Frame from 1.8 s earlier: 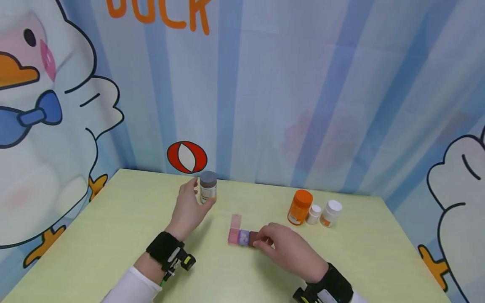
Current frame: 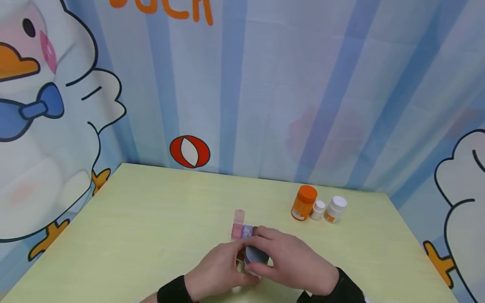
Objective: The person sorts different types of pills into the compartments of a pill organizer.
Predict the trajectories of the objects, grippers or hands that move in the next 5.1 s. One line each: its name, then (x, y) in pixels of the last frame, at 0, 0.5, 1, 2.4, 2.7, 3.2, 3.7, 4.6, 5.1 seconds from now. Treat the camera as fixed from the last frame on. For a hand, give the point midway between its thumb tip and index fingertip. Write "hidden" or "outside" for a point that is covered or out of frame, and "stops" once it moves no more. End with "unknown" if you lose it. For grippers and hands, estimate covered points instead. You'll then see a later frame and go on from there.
gray bottle cap with orange inside: (257, 254) (257, 253) (257, 253) (257, 253) (257, 254) (257, 253) (257, 254) (309, 248) (306, 250)
right hand: (246, 250) (246, 247) (248, 248) (247, 248) (246, 248) (247, 246) (246, 249) (302, 247) (294, 248)

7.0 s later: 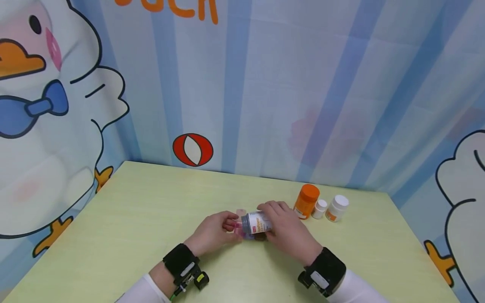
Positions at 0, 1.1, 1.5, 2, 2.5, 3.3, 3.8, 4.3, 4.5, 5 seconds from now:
gray pill bottle with white label: (257, 222) (247, 223) (247, 223) (250, 223) (257, 224) (265, 261) stops
gray bottle cap with orange inside: (309, 249) (309, 249) (309, 249) (309, 249) (309, 249) (309, 249) (309, 248) (293, 244) (284, 246) (269, 250)
left hand: (241, 223) (241, 223) (242, 224) (242, 224) (241, 223) (269, 244) (268, 255) stops
right hand: (260, 216) (248, 219) (248, 217) (252, 216) (262, 219) (259, 255) (296, 238) (285, 239) (276, 238) (264, 247)

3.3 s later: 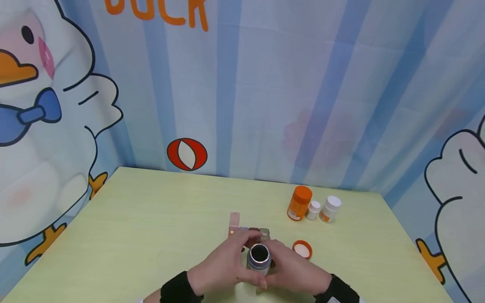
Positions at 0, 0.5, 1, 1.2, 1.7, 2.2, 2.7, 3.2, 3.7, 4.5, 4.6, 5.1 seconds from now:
gray bottle cap with orange inside: (302, 250) (301, 249) (286, 245) (276, 246) (261, 251) (260, 252) (260, 252) (261, 252) stops
left hand: (262, 245) (261, 257) stops
right hand: (252, 257) (289, 240) (279, 240) (269, 240) (257, 248) stops

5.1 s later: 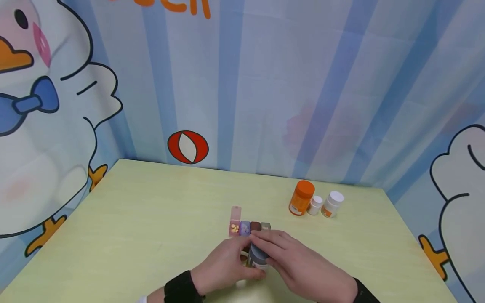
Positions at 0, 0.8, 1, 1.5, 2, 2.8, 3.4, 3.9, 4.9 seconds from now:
gray pill bottle with white label: (258, 263) (259, 263) (259, 263) (258, 264) (260, 259) (277, 200) stops
gray bottle cap with orange inside: (260, 251) (262, 250) (263, 250) (262, 250) (266, 245) (281, 184) stops
left hand: (265, 250) (265, 251) (265, 252) (265, 253) (261, 255) (253, 249) (238, 216) (235, 222) unknown
right hand: (257, 243) (252, 247) (253, 245) (256, 245) (259, 235) (274, 182) (259, 202) (244, 213) unknown

